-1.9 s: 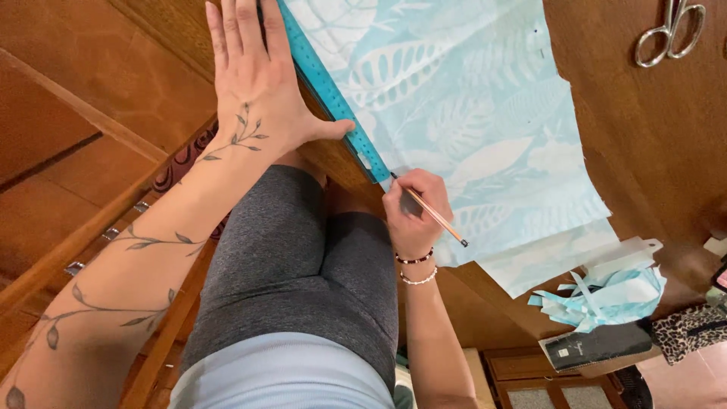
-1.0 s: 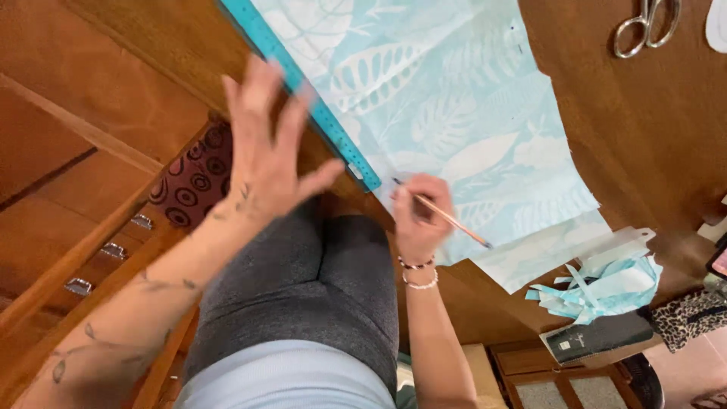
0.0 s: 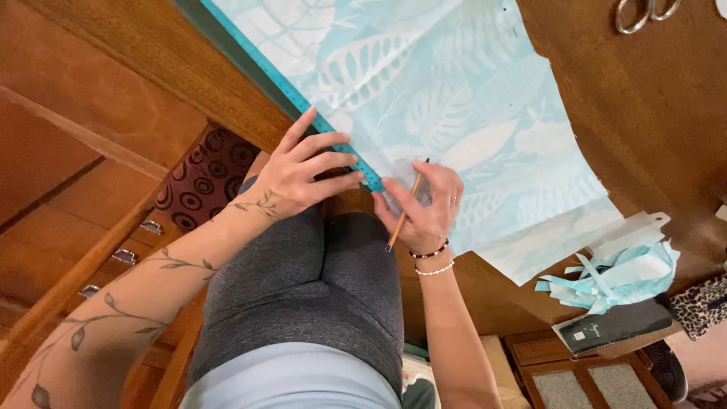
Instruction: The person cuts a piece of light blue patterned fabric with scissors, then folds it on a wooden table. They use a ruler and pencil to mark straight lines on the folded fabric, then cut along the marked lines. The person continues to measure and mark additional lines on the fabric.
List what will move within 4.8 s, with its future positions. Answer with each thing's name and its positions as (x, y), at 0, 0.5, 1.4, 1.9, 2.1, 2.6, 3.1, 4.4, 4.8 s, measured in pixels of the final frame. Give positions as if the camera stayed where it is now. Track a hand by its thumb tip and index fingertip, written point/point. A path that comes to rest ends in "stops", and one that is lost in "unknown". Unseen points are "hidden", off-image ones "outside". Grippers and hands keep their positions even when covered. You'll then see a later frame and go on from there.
turquoise plastic ruler: (281, 91) (282, 94) (285, 95) (289, 98) (287, 97) (289, 95) (289, 97) (457, 122) (461, 137)
orange pen with black ends: (407, 207) (408, 209) (449, 222) (431, 224) (428, 225) (424, 225) (422, 226) (498, 177) (498, 175)
left hand: (362, 179)/(362, 177) (360, 181)/(368, 177) (366, 183)/(364, 174) (365, 181)/(365, 172) (364, 181)/(365, 173) (364, 180)/(366, 173) (365, 179)/(367, 171) (397, 219)/(395, 210) (421, 198)/(498, 100)
right hand: (379, 191)/(386, 183) (379, 191)/(385, 185) (411, 192)/(419, 194) (397, 192)/(399, 197) (397, 192)/(397, 195) (395, 190)/(395, 195) (395, 191)/(395, 196) (497, 160)/(494, 139) (501, 160)/(498, 138)

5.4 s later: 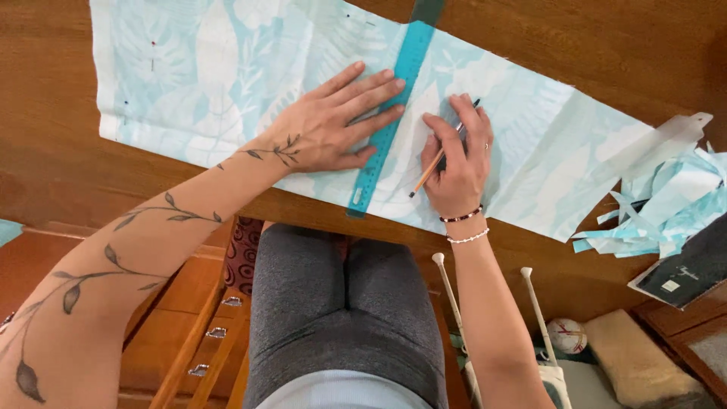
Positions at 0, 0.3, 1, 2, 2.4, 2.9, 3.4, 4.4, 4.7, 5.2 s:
turquoise plastic ruler: (394, 102) (395, 106) (385, 99) (382, 103) (382, 105) (385, 105) (382, 107) stops
orange pen with black ends: (443, 150) (444, 149) (449, 111) stops
light blue leaf-patterned fabric: (363, 111) (363, 111) (363, 77) (362, 80) stops
left hand: (382, 148)/(405, 107) (377, 189)/(402, 107) (378, 173)/(402, 61) (377, 168)/(396, 56) (379, 158)/(397, 56) (380, 169)/(399, 57) (375, 171)/(395, 56) stops
right hand: (435, 136)/(427, 117) (435, 135)/(428, 117) (439, 101)/(433, 78) stops

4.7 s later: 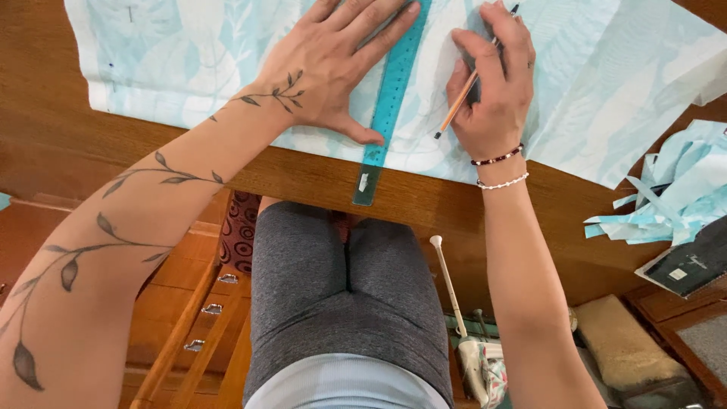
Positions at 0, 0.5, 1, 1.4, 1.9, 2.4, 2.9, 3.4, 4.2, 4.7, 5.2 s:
orange pen with black ends: (476, 73) (476, 73) (476, 74) (476, 74) (475, 74) (474, 73) (475, 73) (475, 73) (474, 117) (434, 170) (426, 164)
right hand: (466, 60)/(460, 33) (464, 62)/(459, 33) (465, 61)/(459, 33) (466, 60)/(460, 33) (465, 60)/(460, 33) (466, 59)/(460, 33) (465, 58)/(460, 33) (465, 59)/(460, 33) (462, 103)/(453, 91) (400, 170)/(403, 167) (395, 167)/(398, 161)

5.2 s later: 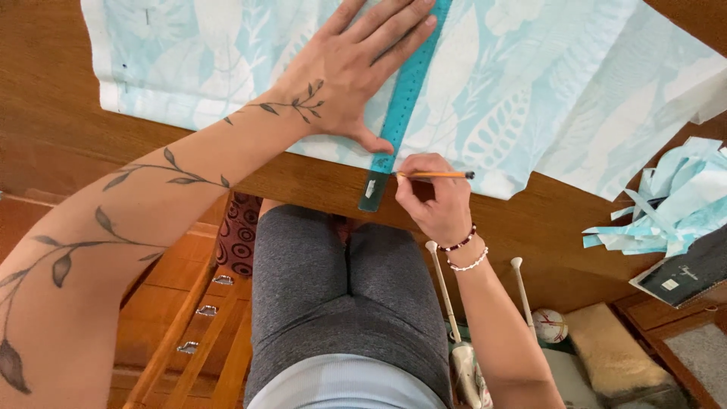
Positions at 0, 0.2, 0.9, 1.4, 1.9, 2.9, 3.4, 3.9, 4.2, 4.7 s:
turquoise plastic ruler: (410, 82) (408, 80) (407, 74) (408, 69) (407, 70) (383, 19) outside outside stops
orange pen with black ends: (433, 174) (434, 161) outside outside outside outside outside outside outside outside
left hand: (392, 156)/(436, 22) (393, 153)/(436, 21) (388, 152)/(436, 17) (388, 150)/(434, 16) (388, 151)/(434, 15) (387, 42)/outside (445, 108)/(453, 16) (467, 86)/outside (473, 83)/outside (473, 83)/outside
right hand: (402, 175)/(406, 170) (406, 164)/(406, 160) outside outside outside outside outside outside stops

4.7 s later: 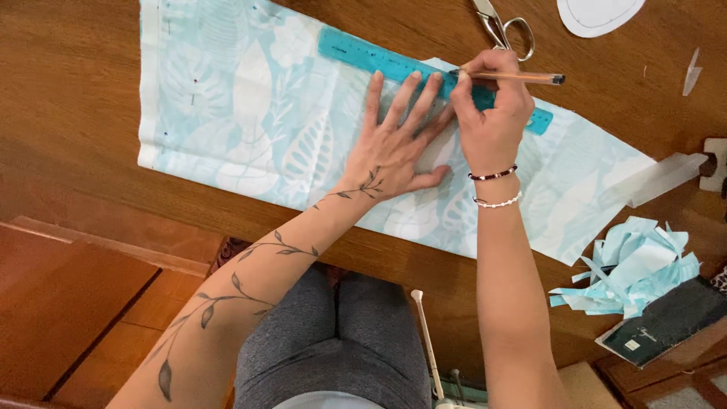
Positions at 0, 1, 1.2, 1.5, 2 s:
orange pen with black ends: (507, 76) (504, 87) (505, 88) (501, 89) (572, 127)
right hand: (466, 74)/(470, 70) (467, 77)/(469, 75) (466, 77)/(469, 76) (462, 77)/(463, 78) (519, 91)/(529, 90)

